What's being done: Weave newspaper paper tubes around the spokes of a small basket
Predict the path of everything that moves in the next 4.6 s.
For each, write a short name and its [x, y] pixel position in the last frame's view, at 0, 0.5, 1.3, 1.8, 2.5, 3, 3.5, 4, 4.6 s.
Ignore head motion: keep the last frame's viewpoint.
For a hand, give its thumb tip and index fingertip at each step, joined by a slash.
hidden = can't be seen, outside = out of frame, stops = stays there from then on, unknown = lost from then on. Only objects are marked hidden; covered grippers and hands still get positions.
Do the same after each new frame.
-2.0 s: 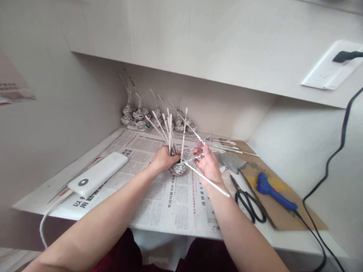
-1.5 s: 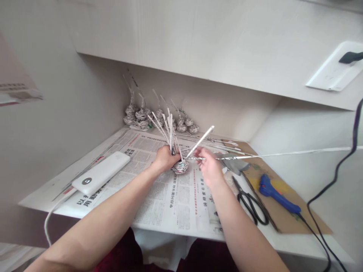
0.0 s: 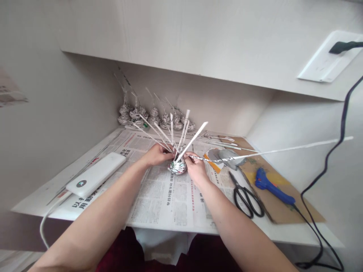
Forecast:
left hand: [178, 156]/[178, 156] [176, 156]/[176, 155] [177, 158]/[178, 156] [176, 155]/[176, 156] [176, 154]/[178, 155] [177, 156]/[180, 154] [178, 157]/[181, 155] [179, 158]/[181, 157] [178, 161]/[185, 164]

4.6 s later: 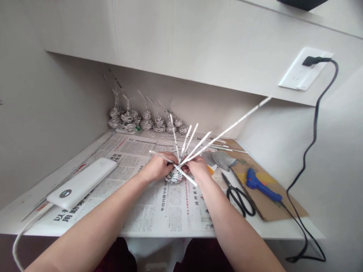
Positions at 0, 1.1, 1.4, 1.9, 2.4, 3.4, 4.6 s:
small woven newspaper basket with paper tube spokes and strands: [174, 175] [174, 174] [173, 173] [172, 172] [173, 167] [176, 169] [172, 171]
left hand: [172, 165]/[179, 167] [173, 163]/[177, 161] [173, 163]/[175, 162] [171, 162]/[172, 162] [170, 158]/[169, 161] [172, 160]/[176, 160] [171, 161]/[173, 161]
right hand: [183, 162]/[182, 160] [179, 161]/[177, 160] [179, 164]/[177, 158] [178, 162]/[177, 161] [182, 154]/[179, 160] [180, 157]/[181, 158] [179, 157]/[181, 160]

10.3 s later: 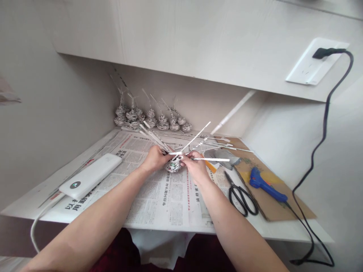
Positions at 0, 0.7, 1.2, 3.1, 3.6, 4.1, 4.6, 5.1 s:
left hand: [177, 155]/[176, 155] [176, 154]/[178, 154] [175, 156]/[176, 158] [177, 161]/[179, 160] [179, 160]/[181, 162] [180, 160]/[182, 159] [178, 158]/[179, 155] [172, 166]/[176, 161]

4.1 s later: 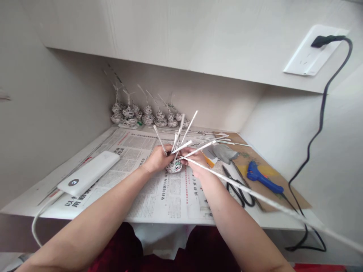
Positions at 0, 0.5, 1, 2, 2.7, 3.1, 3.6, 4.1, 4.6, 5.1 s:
left hand: [178, 155]/[180, 155] [175, 154]/[177, 151] [170, 162]/[174, 157] [174, 157]/[173, 156] [172, 149]/[170, 149] [173, 148]/[170, 149] [174, 152]/[171, 151] [175, 150]/[173, 151] [173, 150]/[172, 149] [174, 149]/[173, 148]

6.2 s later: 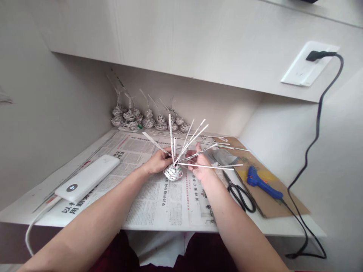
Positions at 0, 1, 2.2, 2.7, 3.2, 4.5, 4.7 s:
left hand: [180, 161]/[178, 158] [181, 163]/[177, 161] [179, 158]/[175, 154] [177, 153]/[175, 157] [178, 161]/[175, 159] [176, 161]/[175, 160] [174, 157]/[174, 157]

